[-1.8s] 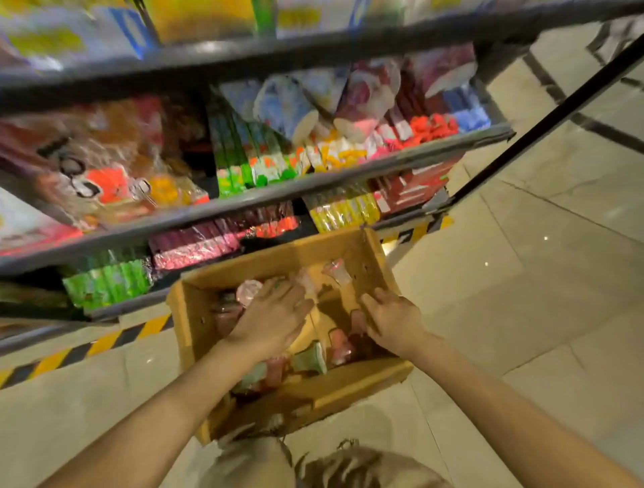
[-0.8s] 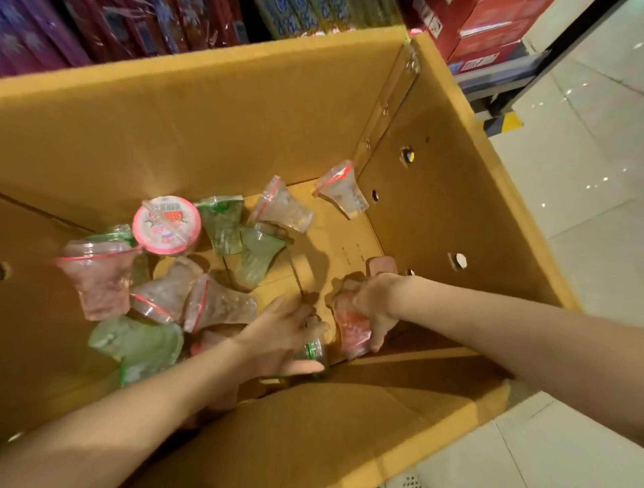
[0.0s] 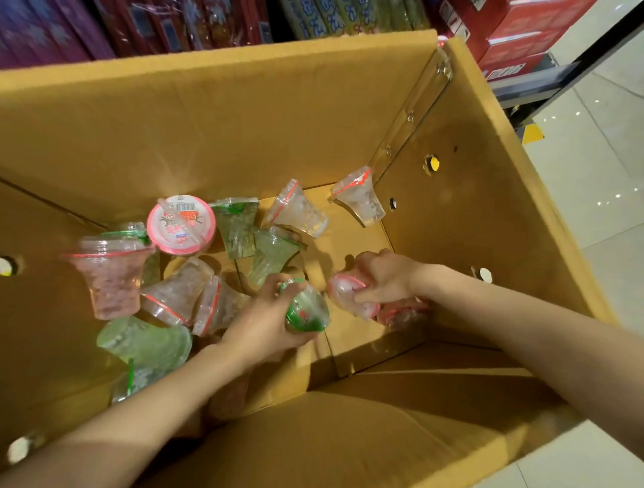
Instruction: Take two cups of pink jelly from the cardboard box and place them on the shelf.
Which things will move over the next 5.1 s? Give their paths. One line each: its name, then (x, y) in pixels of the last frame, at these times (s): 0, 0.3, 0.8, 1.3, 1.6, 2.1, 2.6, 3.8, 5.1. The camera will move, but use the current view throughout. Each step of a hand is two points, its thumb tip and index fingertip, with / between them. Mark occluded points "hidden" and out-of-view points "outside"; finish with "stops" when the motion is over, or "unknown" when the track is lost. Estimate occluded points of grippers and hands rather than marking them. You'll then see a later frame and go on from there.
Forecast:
green jelly cup: (303, 308) (295, 277) (295, 275) (295, 275) (300, 258) (281, 82) hidden hidden hidden
pink jelly cup with pink lid: (354, 294) (343, 263) (355, 238) (358, 259) (355, 242) (449, 85) hidden hidden hidden
left hand: (315, 336)/(304, 280) (307, 305)/(286, 266) (310, 303)/(298, 270) (313, 301)/(300, 269) (320, 283)/(304, 250) (326, 167)/(289, 93) unknown
right hand: (349, 301)/(355, 277) (343, 254)/(346, 253) (367, 220)/(358, 214) (340, 254)/(354, 236) (341, 238)/(351, 218) (406, 114)/(444, 54) unknown

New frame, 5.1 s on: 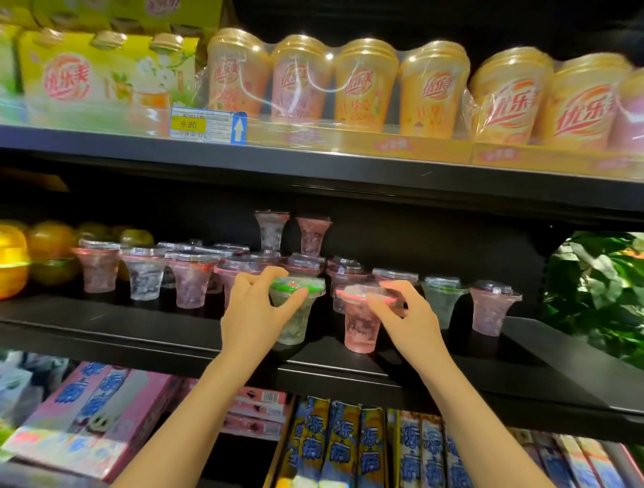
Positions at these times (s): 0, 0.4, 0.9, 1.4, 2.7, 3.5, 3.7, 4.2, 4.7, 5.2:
green jelly cup: (295, 309) (298, 299) (300, 296) (300, 295) hidden hidden hidden hidden hidden hidden
pink jelly cup with pink lid: (363, 317) (349, 307) (348, 304) (349, 302) hidden hidden hidden hidden hidden hidden
left hand: (301, 289)/(286, 273) (304, 280)/(283, 265) (306, 279)/(283, 260) (295, 288)/(280, 265) outside outside outside outside outside outside
right hand: (367, 294)/(375, 280) (356, 288)/(364, 272) (353, 283)/(364, 271) (352, 289)/(373, 271) outside outside outside outside outside outside

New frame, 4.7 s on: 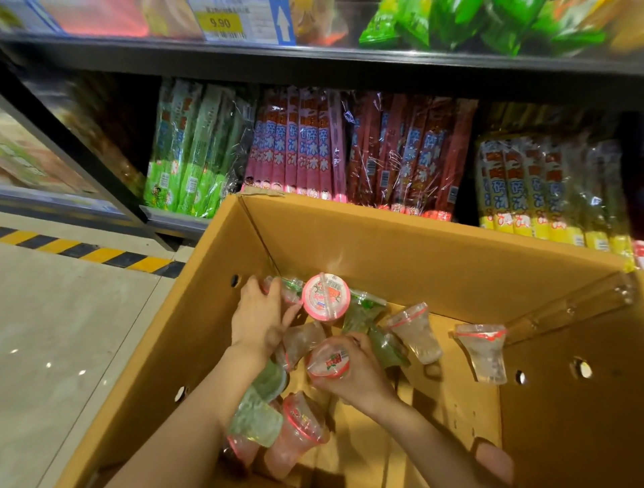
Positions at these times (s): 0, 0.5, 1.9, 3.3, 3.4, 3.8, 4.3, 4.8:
clear jelly cup with red-rimmed lid: (329, 362) (345, 347) hidden hidden hidden hidden hidden hidden
right hand: (311, 381)/(321, 347) (326, 366)/(340, 326) unknown

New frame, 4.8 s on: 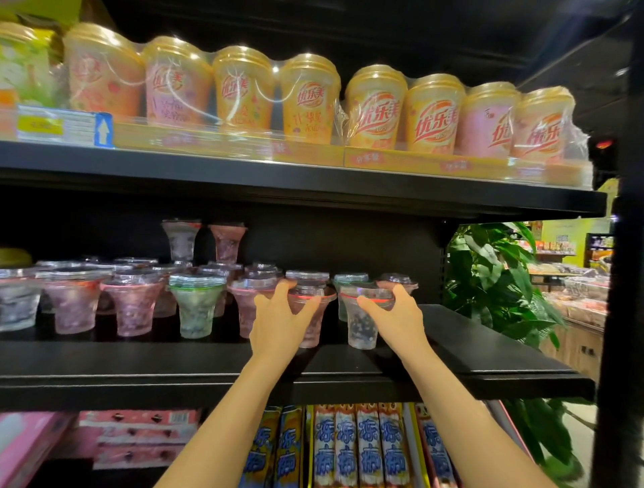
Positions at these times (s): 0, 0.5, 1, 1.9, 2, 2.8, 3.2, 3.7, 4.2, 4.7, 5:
left hand: (316, 294)/(292, 281) (319, 291)/(296, 275) (306, 306)/(288, 283) outside outside unknown
right hand: (360, 295)/(379, 287) (364, 296)/(380, 289) (373, 302)/(396, 293) outside outside outside unknown

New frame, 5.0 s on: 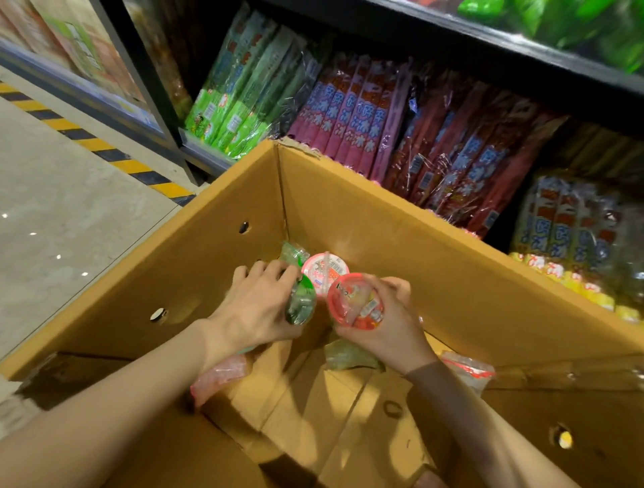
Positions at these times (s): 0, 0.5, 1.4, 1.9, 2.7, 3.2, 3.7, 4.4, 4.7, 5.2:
green jelly cup: (298, 300) (329, 252) (317, 230) hidden hidden hidden hidden hidden hidden hidden
pink jelly cup with red lid: (355, 303) (373, 286) (420, 279) hidden hidden hidden hidden hidden hidden hidden
left hand: (306, 330)/(297, 274) (349, 279)/(326, 239) (342, 257)/(312, 211) unknown
right hand: (335, 332)/(355, 275) (344, 314)/(369, 273) (373, 291)/(403, 261) unknown

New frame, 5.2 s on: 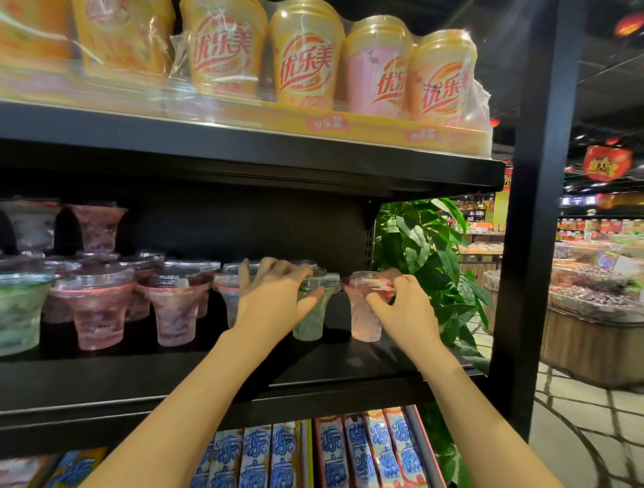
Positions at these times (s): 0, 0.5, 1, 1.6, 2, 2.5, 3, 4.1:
green jelly cup: (313, 305) (312, 303) (313, 302) (296, 307) (296, 307) hidden hidden hidden
pink jelly cup with red lid: (368, 305) (363, 298) (362, 298) (347, 308) (347, 308) hidden hidden hidden
left hand: (317, 285)/(309, 263) (320, 281)/(309, 261) (304, 299)/(298, 275) (103, 466)/(106, 437) outside unknown
right hand: (370, 288)/(380, 280) (358, 281)/(369, 269) (365, 290)/(378, 281) (211, 475)/(239, 427) outside unknown

